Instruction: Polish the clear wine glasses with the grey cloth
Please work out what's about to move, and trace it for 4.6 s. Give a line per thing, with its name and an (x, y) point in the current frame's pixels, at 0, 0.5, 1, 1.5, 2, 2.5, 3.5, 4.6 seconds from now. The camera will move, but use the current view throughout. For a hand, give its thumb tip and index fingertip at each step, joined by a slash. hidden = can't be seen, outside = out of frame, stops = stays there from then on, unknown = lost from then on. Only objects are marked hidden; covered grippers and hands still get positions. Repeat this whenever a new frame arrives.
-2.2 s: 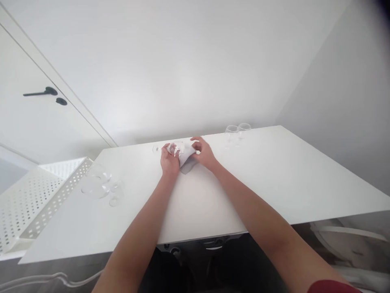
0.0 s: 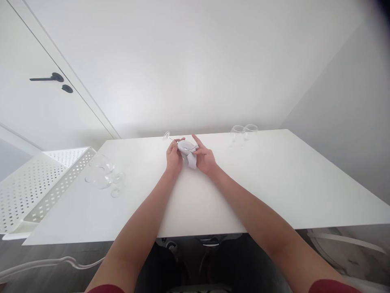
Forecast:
grey cloth: (189, 153) (188, 154) (194, 146) (192, 149) (185, 149) (191, 144) (195, 146) (205, 146)
clear wine glass: (181, 145) (181, 148) (186, 144) (183, 145) (179, 146) (183, 143) (187, 141) (195, 145)
left hand: (175, 140)/(180, 141) (179, 141)/(180, 141) (185, 142)/(183, 139) (185, 142)/(181, 140) (174, 139)/(182, 142) (186, 143)/(186, 140) (179, 139)/(186, 140) (188, 142)/(193, 143)
right hand: (192, 153)/(190, 134) (190, 155)/(190, 137) (195, 153)/(195, 135) (192, 155)/(190, 135) (189, 161)/(179, 141) (192, 157)/(185, 137) (197, 152)/(196, 134) (204, 139)/(206, 136)

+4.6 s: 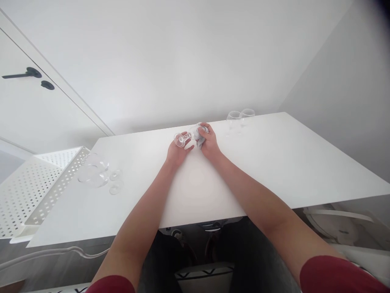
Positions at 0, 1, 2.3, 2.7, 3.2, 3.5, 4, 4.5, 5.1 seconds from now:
grey cloth: (200, 136) (197, 133) (200, 136) (201, 137) (201, 134) (200, 134) (201, 129) (196, 135) (192, 134)
clear wine glass: (190, 136) (188, 136) (197, 141) (198, 142) (199, 138) (199, 138) (199, 139) (195, 139) (191, 133)
left hand: (182, 133)/(188, 134) (188, 135)/(195, 142) (197, 142)/(199, 151) (200, 145)/(197, 154) (200, 143)/(201, 149) (200, 144)/(200, 147) (200, 148)/(198, 153) (199, 150)/(201, 148) (196, 142)/(197, 142)
right hand: (198, 129)/(201, 126) (202, 130)/(203, 127) (204, 125)/(198, 124) (202, 126)/(198, 125) (199, 125)/(201, 126) (202, 123)/(202, 128) (193, 132)/(195, 131) (191, 129)/(194, 133) (188, 134)/(189, 137)

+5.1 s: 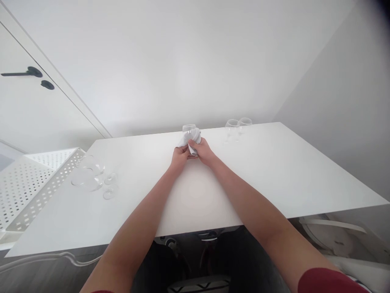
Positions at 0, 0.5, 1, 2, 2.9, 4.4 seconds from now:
grey cloth: (191, 140) (194, 143) (195, 146) (182, 157) (191, 144) (186, 148)
clear wine glass: (190, 138) (197, 133) (191, 135) (174, 146) (173, 148) (168, 146)
left hand: (194, 147)/(196, 148) (180, 144)/(182, 139) (177, 139)/(178, 137) (171, 136)/(174, 138) (160, 136)/(168, 140) (164, 137)/(157, 140)
right hand: (188, 140)/(188, 142) (198, 131)/(194, 139) (192, 135)/(190, 146) (178, 153)/(178, 155) (191, 137)/(193, 140) (186, 142)/(186, 143)

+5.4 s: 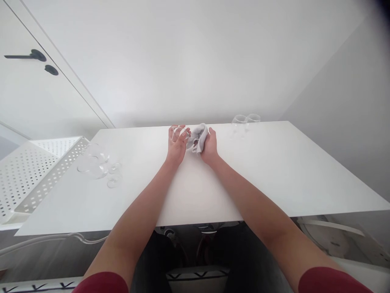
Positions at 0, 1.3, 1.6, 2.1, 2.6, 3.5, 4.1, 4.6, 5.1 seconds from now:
grey cloth: (198, 138) (195, 144) (197, 136) (194, 152) (192, 147) (186, 150) (187, 155) (202, 158) (250, 160)
clear wine glass: (183, 136) (182, 135) (180, 134) (184, 135) (181, 131) (175, 130) (184, 135) (203, 136) (251, 132)
left hand: (186, 131)/(178, 129) (191, 136)/(181, 129) (177, 130)/(179, 129) (192, 135)/(184, 126) (187, 132)/(184, 130) (183, 132)/(177, 128) (191, 138)/(186, 134) (192, 135)/(185, 131) (181, 132)/(188, 142)
right hand: (209, 126)/(199, 132) (197, 130)/(196, 135) (196, 131)/(198, 135) (194, 135)/(195, 140) (192, 134)/(192, 139) (190, 152)/(180, 148) (191, 161)/(188, 160) (207, 163)/(198, 152) (252, 164)/(243, 150)

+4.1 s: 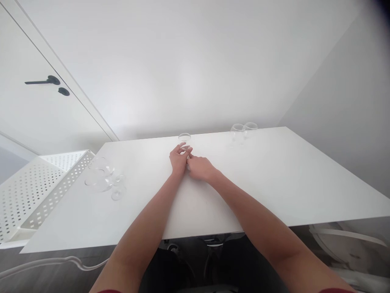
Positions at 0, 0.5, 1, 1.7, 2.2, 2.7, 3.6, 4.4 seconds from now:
grey cloth: (189, 164) (204, 167) (252, 167) hidden hidden hidden (191, 153) (195, 154)
clear wine glass: (185, 146) (204, 145) (250, 139) stops
clear wine glass: (101, 185) (101, 185) (101, 185) (101, 185) (101, 185) (101, 185) (179, 142) (178, 146)
left hand: (192, 148)/(187, 144) (193, 145)/(186, 141) (183, 143)/(190, 152) (182, 143)/(190, 154) (174, 142)/(180, 154) (171, 144)/(172, 155) (175, 140)/(177, 141) (171, 142)/(174, 142)
right hand: (193, 170)/(190, 169) (209, 172)/(200, 160) (254, 171)/(244, 157) (254, 169)/(246, 153) (228, 184)/(220, 169) (95, 199)/(87, 179) (198, 139)/(192, 139) (202, 138)/(201, 138)

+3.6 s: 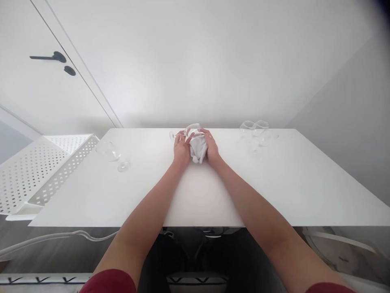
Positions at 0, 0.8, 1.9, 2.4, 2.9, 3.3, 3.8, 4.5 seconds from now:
clear wine glass: (186, 134) (184, 138) (177, 136) (186, 136) (188, 136) (189, 134) (191, 133) (188, 140)
left hand: (182, 132)/(184, 133) (177, 134)/(181, 134) (172, 133)/(176, 135) (182, 132)/(184, 134) (188, 133)/(187, 132) (191, 134)/(187, 130) (192, 134)/(191, 131) (191, 133)/(195, 132)
right hand: (206, 133)/(199, 133) (210, 132)/(208, 132) (203, 134)/(206, 138) (195, 144)/(203, 124) (198, 149)/(197, 126) (197, 148)/(196, 127) (200, 148)/(197, 128) (201, 150)/(196, 127)

